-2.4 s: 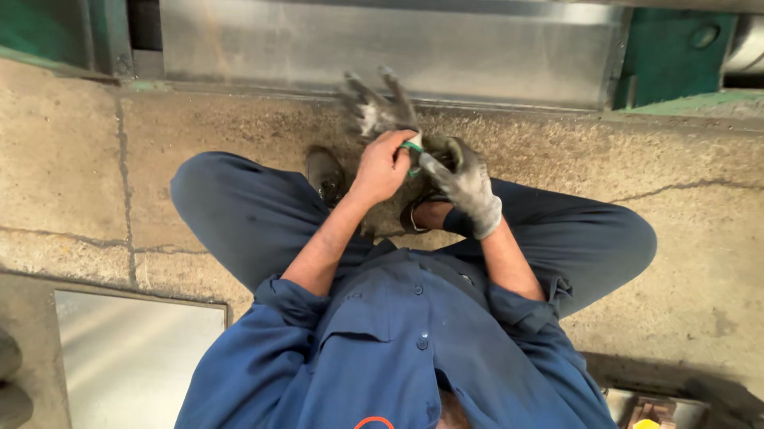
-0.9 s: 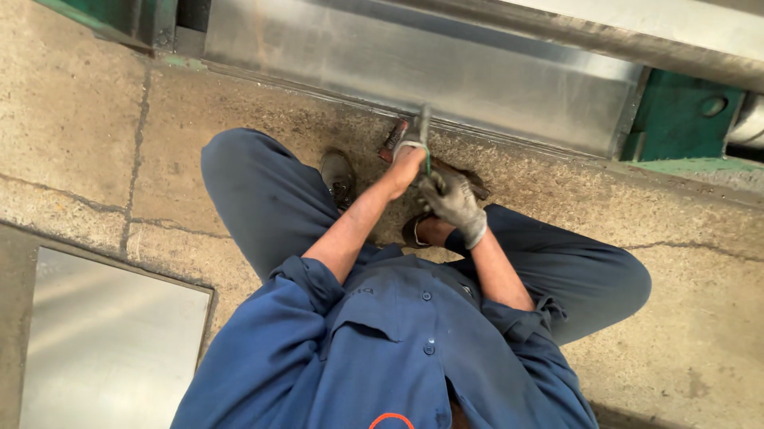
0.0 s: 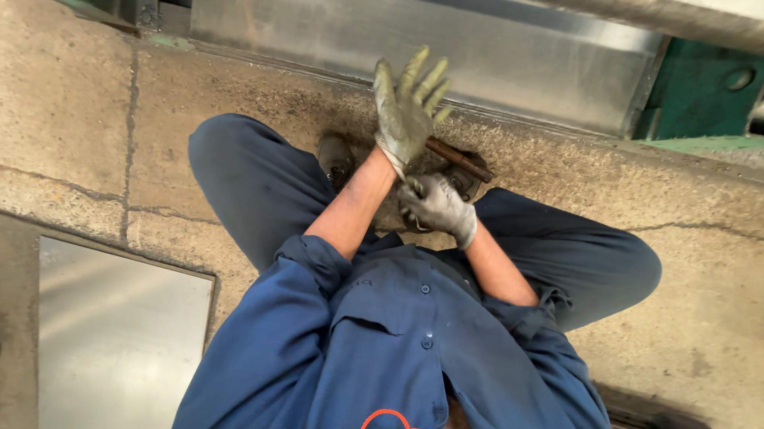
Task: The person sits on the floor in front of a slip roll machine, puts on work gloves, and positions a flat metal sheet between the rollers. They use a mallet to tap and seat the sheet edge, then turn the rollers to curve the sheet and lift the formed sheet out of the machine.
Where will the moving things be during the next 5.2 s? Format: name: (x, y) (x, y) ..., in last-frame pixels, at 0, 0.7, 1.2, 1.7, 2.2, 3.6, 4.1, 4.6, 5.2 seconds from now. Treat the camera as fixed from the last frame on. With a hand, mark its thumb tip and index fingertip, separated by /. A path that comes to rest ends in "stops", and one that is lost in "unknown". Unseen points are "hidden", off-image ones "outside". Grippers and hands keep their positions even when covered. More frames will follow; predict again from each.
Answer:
flat metal sheet: (728, 7) hidden hidden hidden hidden outside outside outside outside
left hand: (377, 62)/(425, 48) (448, 120)/(434, 92) (437, 141)/(445, 103) (446, 162)/(471, 136) (434, 187)/(438, 173) outside outside outside outside
right hand: (398, 198)/(403, 201) (434, 173)/(429, 176) (409, 235)/(399, 222) (424, 177)/(419, 168) (414, 188)/(417, 176) (678, 5)/outside (680, 12)/outside (679, 4)/outside (685, 15)/outside

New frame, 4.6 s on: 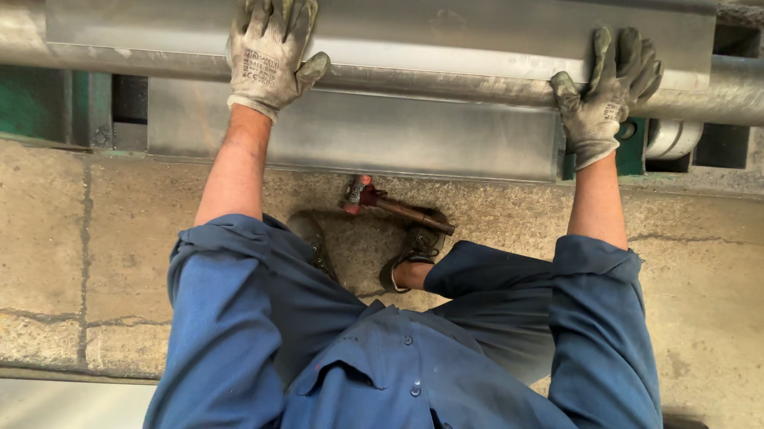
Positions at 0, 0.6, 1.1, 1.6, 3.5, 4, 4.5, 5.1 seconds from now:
red-headed mallet with wooden handle: (392, 205) (392, 205) (392, 205) (392, 205) (392, 205) (392, 205) (392, 205) (433, 223)
flat metal sheet: (377, 33) (440, 35) (441, 42) (401, 52) (363, 45) (364, 44) (356, 50) (375, 27)
left hand: (323, 59)/(306, 3) (340, 56)/(323, 7) (341, 60)/(320, 26) unknown

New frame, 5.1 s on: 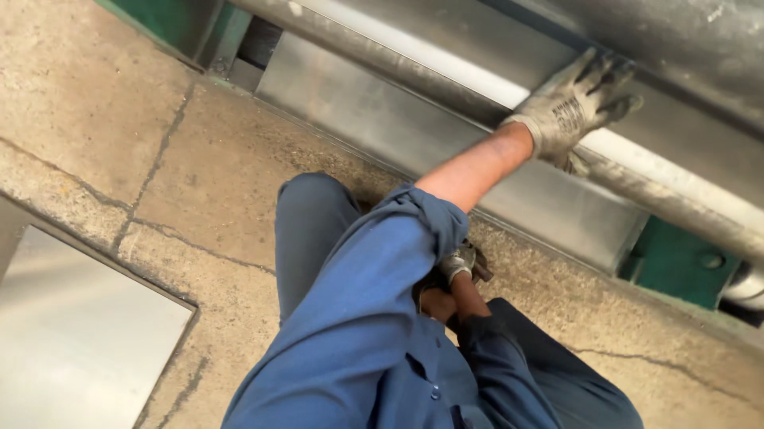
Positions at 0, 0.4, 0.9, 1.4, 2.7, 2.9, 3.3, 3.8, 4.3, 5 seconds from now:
red-headed mallet with wooden handle: (477, 267) (453, 249) (635, 299) (756, 312) outside outside outside outside outside outside
flat metal sheet: (513, 66) (507, 66) (505, 67) (510, 90) (499, 89) (498, 86) (494, 77) (494, 72) (492, 74) (493, 67)
left hand: (576, 178)/(640, 96) (575, 175)/(639, 96) (557, 171)/(622, 92) (547, 167)/(603, 87) (547, 168)/(608, 92) (549, 174)/(612, 95) (549, 171)/(608, 94) (552, 174)/(609, 95) stops
right hand: (429, 255)/(447, 245) (444, 253)/(455, 245) (583, 326)/(586, 319) (660, 299)/(667, 302) outside (695, 337)/(688, 324) outside outside outside outside

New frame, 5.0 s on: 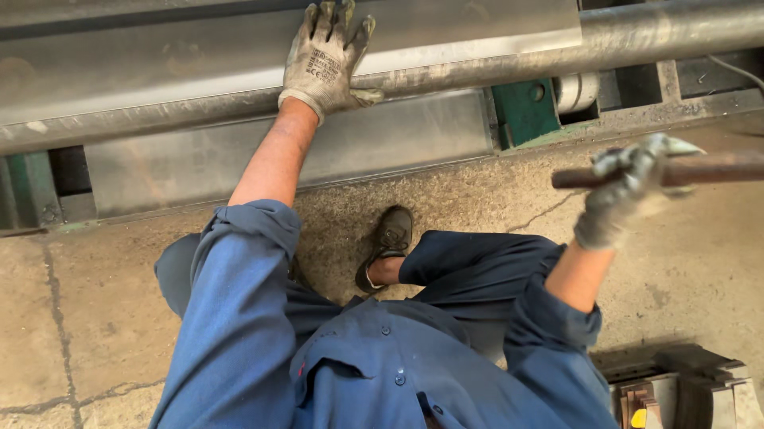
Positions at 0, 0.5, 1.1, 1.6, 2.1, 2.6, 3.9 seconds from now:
red-headed mallet with wooden handle: (722, 168) (716, 179) (694, 168) (697, 167) (669, 132) (593, 102) (672, 148)
flat metal sheet: (263, 54) (260, 55) (262, 53) (262, 54) (260, 54) (252, 54) (243, 59)
right hand: (646, 146)/(638, 152) (641, 145)/(649, 153) (608, 148)/(618, 145) (617, 150)/(635, 153) (587, 152)/(591, 154) (535, 142)/(544, 142) (598, 142)/(607, 146)

